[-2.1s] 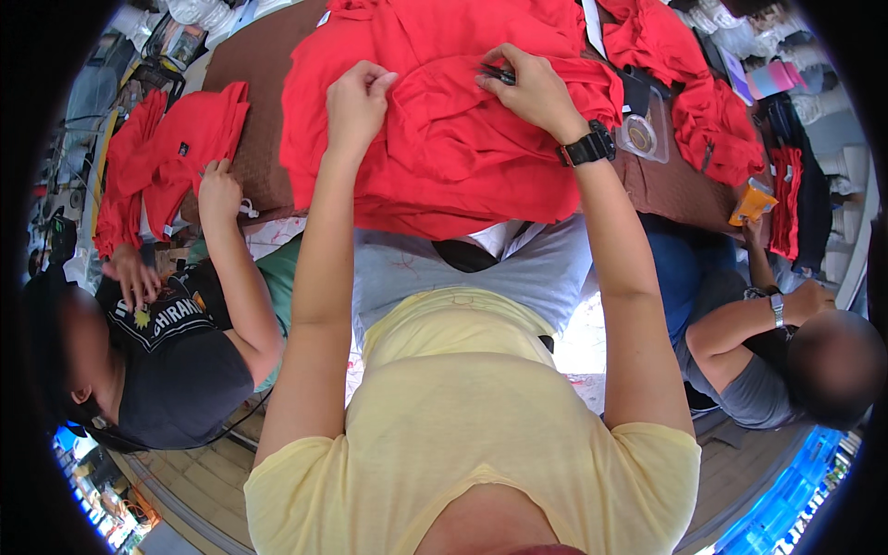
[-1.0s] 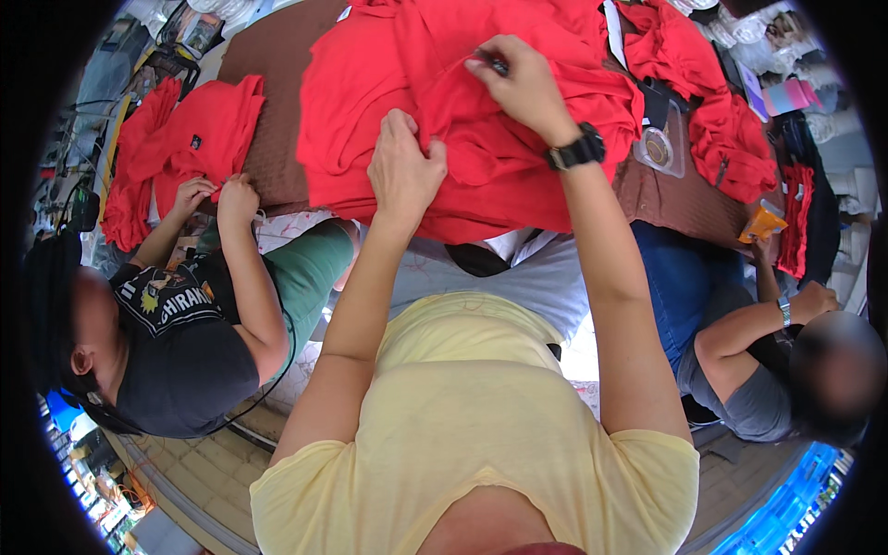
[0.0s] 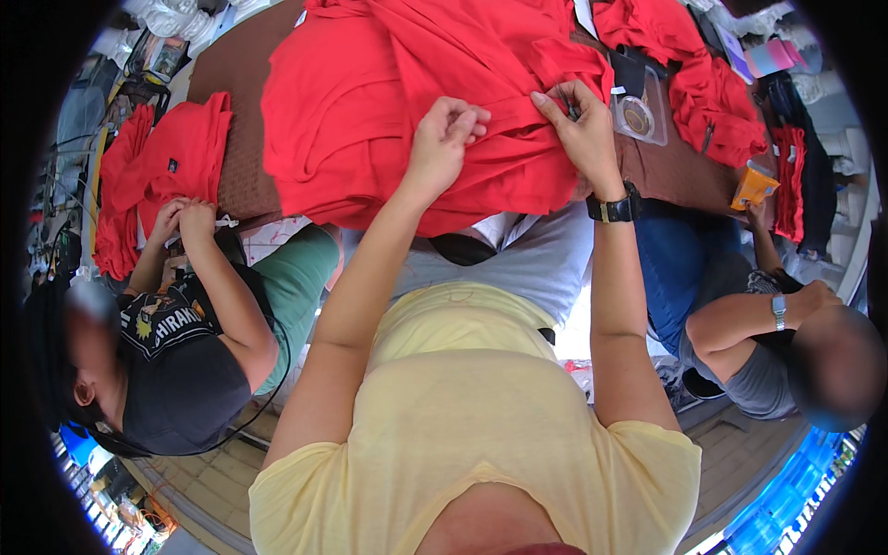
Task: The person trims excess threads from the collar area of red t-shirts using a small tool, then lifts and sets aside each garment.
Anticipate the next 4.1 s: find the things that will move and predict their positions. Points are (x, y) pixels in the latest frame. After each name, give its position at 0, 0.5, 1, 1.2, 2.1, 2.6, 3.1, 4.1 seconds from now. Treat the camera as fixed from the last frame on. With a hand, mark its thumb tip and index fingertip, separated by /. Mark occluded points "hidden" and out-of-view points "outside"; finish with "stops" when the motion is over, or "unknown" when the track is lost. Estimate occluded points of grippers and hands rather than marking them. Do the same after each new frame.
small black thread snips: (572, 107) (572, 108) (572, 110) (622, 124) (522, 190) (519, 190) (516, 201) (602, 144)
red t-shirt: (486, 83) (493, 85) (486, 89) (492, 87) (494, 115) (493, 111) (496, 103) (494, 96)
left hand: (483, 117)/(479, 110) (481, 68)/(483, 69) (443, 155)/(426, 132) (429, 176)/(433, 160) (437, 207)/(435, 207) (440, 136)/(431, 123) (463, 174)/(458, 152) (443, 75)/(442, 78)
right hand: (534, 98)/(551, 98) (537, 98)/(551, 98) (539, 117)/(549, 99) (591, 116)/(595, 106) (494, 178)/(491, 190) (491, 180)/(489, 192) (483, 194)/(489, 202) (565, 122)/(572, 126)

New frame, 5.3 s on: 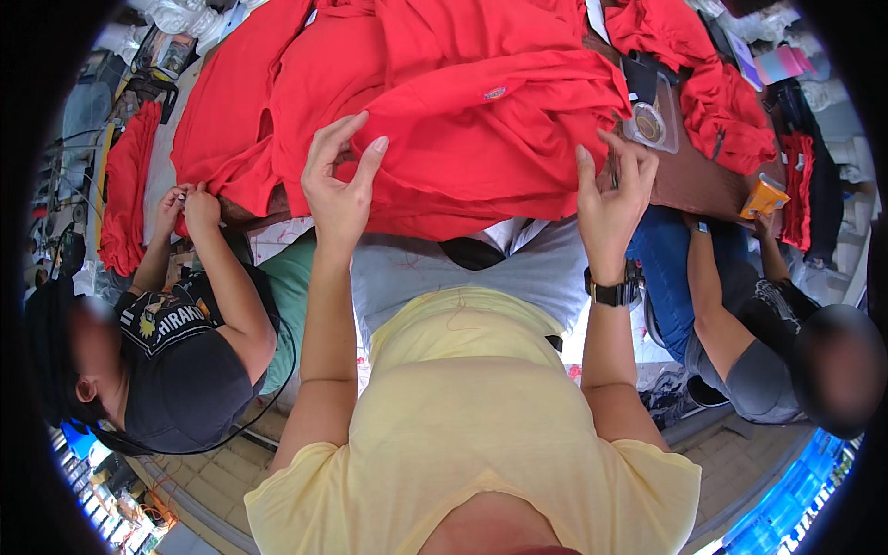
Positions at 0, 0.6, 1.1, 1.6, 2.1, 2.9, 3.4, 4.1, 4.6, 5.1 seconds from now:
small black thread snips: (615, 166) (591, 49) (591, 147) (521, 204) hidden hidden outside hidden hidden hidden
red t-shirt: (479, 94) (428, 67) (394, 90) (368, 127) (355, 114) (251, 111) (357, 45) (385, 2) outside (389, 23)
left hand: (380, 143)/(365, 116) (258, 118)/(268, 115) (251, 162)/(250, 154) (233, 231)/(232, 200) (293, 219)/(285, 215) (225, 196)/(239, 170) (189, 165)/(223, 119) (120, 149)/(131, 133) outside unknown
right hand: (582, 157)/(598, 137) (579, 48)/(587, 35) (549, 161)/(562, 137) (481, 256)/(481, 221) (378, 12)/(359, 12) unknown

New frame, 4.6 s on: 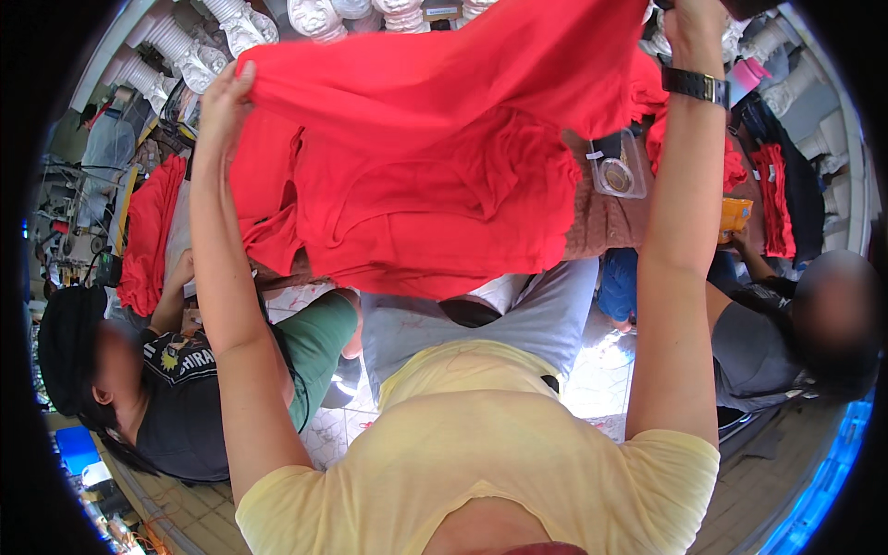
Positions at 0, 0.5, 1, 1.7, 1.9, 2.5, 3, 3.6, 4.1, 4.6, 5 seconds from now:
small black thread snips: hidden hidden (582, 45) (544, 170) (468, 280) (476, 245) (470, 282) hidden hidden hidden hidden
red t-shirt: (444, 76) (390, 113) (420, 163) (424, 195) (428, 196) (429, 191) (440, 187) (423, 174) (406, 158) (373, 36) outside
left hand: (221, 62)/(232, 52) (151, 36)/(168, 22) (294, 115)/(284, 98) (397, 284)/(391, 280) (397, 288)/(388, 264) (410, 257)/(375, 221) (367, 305)/(355, 283) (292, 147)/(278, 143) (245, 89)/(240, 94) unknown

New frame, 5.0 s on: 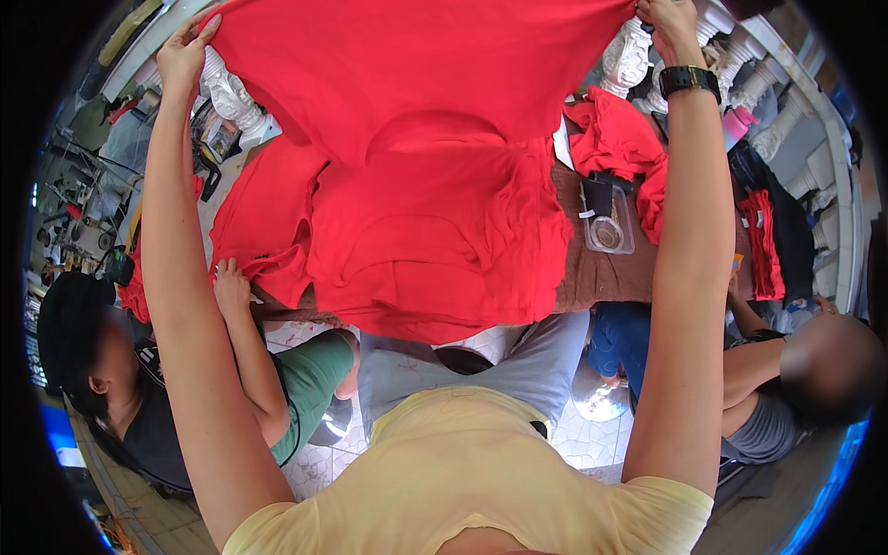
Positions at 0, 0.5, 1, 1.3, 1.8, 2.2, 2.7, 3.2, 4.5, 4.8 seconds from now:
small black thread snips: hidden (663, 0) (631, 56) (614, 85) (590, 125) (583, 153) (563, 221) (571, 255) (511, 325) (504, 313)
red t-shirt: (416, 55) (415, 79) (411, 92) (431, 95) (436, 104) (441, 130) (441, 130) (441, 130) hidden hidden
red t-shirt: (430, 215) (430, 215) (430, 215) (430, 215) (430, 215) (422, 202) (424, 186) (448, 196) (452, 213) (449, 210)
left hand: (208, 20)/(207, 11) (209, 25)/(209, 22) (171, 29)/(167, 28) (256, 30)/(263, 25) (316, 136)/(321, 124) (456, 251)/(449, 241) (486, 260)/(485, 197) (500, 279)/(489, 215) (494, 292)/(493, 291) (495, 295)/(493, 295)
right hand: outside outside outside (606, 17)/(614, 14) (574, 129)/(574, 121) (506, 225)/(516, 223) (527, 200)/(536, 210) (537, 247)/(535, 249) (522, 300)/(500, 325) (513, 298)/(497, 323)

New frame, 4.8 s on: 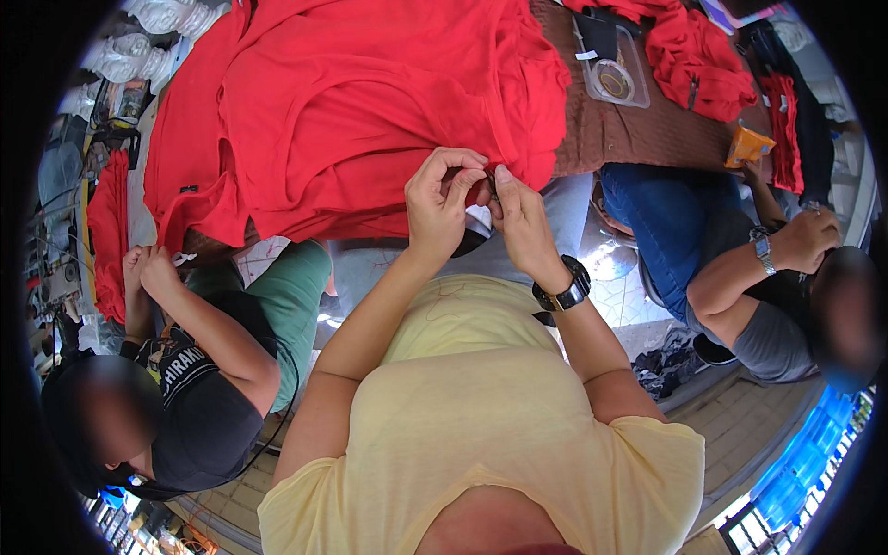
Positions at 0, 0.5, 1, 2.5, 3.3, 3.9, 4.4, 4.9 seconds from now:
small black thread snips: (494, 189) (494, 178) (525, 199) hidden (517, 180) (571, 149) (565, 142) (553, 145)
left hand: (479, 168)/(476, 168) (485, 174)/(481, 175) (479, 234)/(474, 214) (474, 150)/(470, 147) (470, 206)/(462, 199) (490, 184)/(473, 128) (507, 177)/(497, 147) (485, 151)/(486, 144)
right hand: (504, 170)/(486, 201) (502, 162)/(482, 196) (524, 167)/(514, 196) (550, 134)/(527, 152) (511, 145)/(506, 183) (538, 132)/(538, 137) (531, 128)/(534, 127) (514, 138)/(520, 154)

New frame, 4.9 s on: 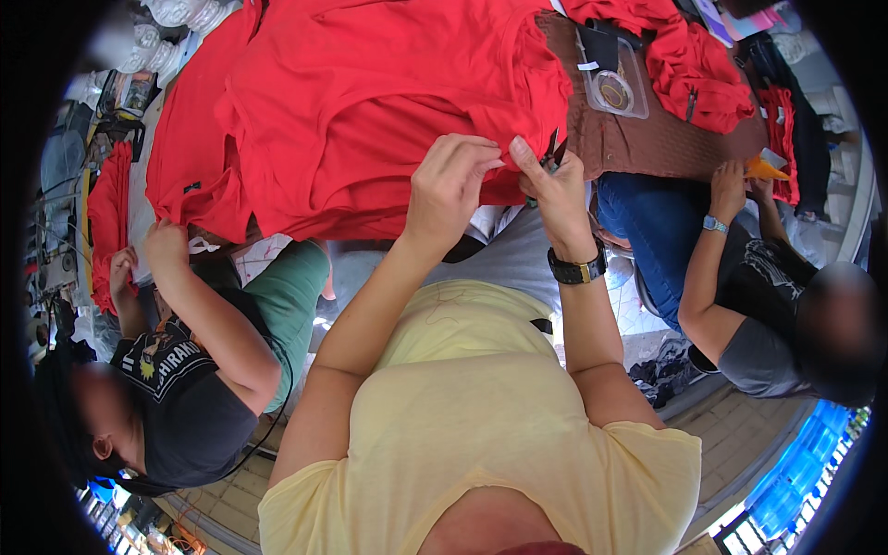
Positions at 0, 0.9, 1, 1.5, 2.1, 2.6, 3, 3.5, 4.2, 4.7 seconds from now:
small black thread snips: (554, 153) (547, 149) (548, 149) (536, 152) (532, 153) (509, 177) (490, 198) (491, 179) (555, 153) (540, 153)
left hand: (488, 157)/(489, 149) (483, 163)/(481, 163) (469, 164)/(465, 165) (495, 172)/(488, 157) (488, 156)/(482, 149) (455, 149)/(463, 149) (465, 160)/(472, 158) (474, 163)/(478, 161) (496, 176)/(490, 156) (485, 146)/(485, 138)
right hand: (516, 145)/(522, 161) (520, 129)/(516, 153) (520, 128)/(518, 155) (507, 136)/(505, 157) (506, 141)/(502, 155) (548, 131)/(536, 136) (500, 168)/(472, 207) (499, 163)/(484, 203) (517, 148)/(537, 128) (514, 144)/(510, 146)

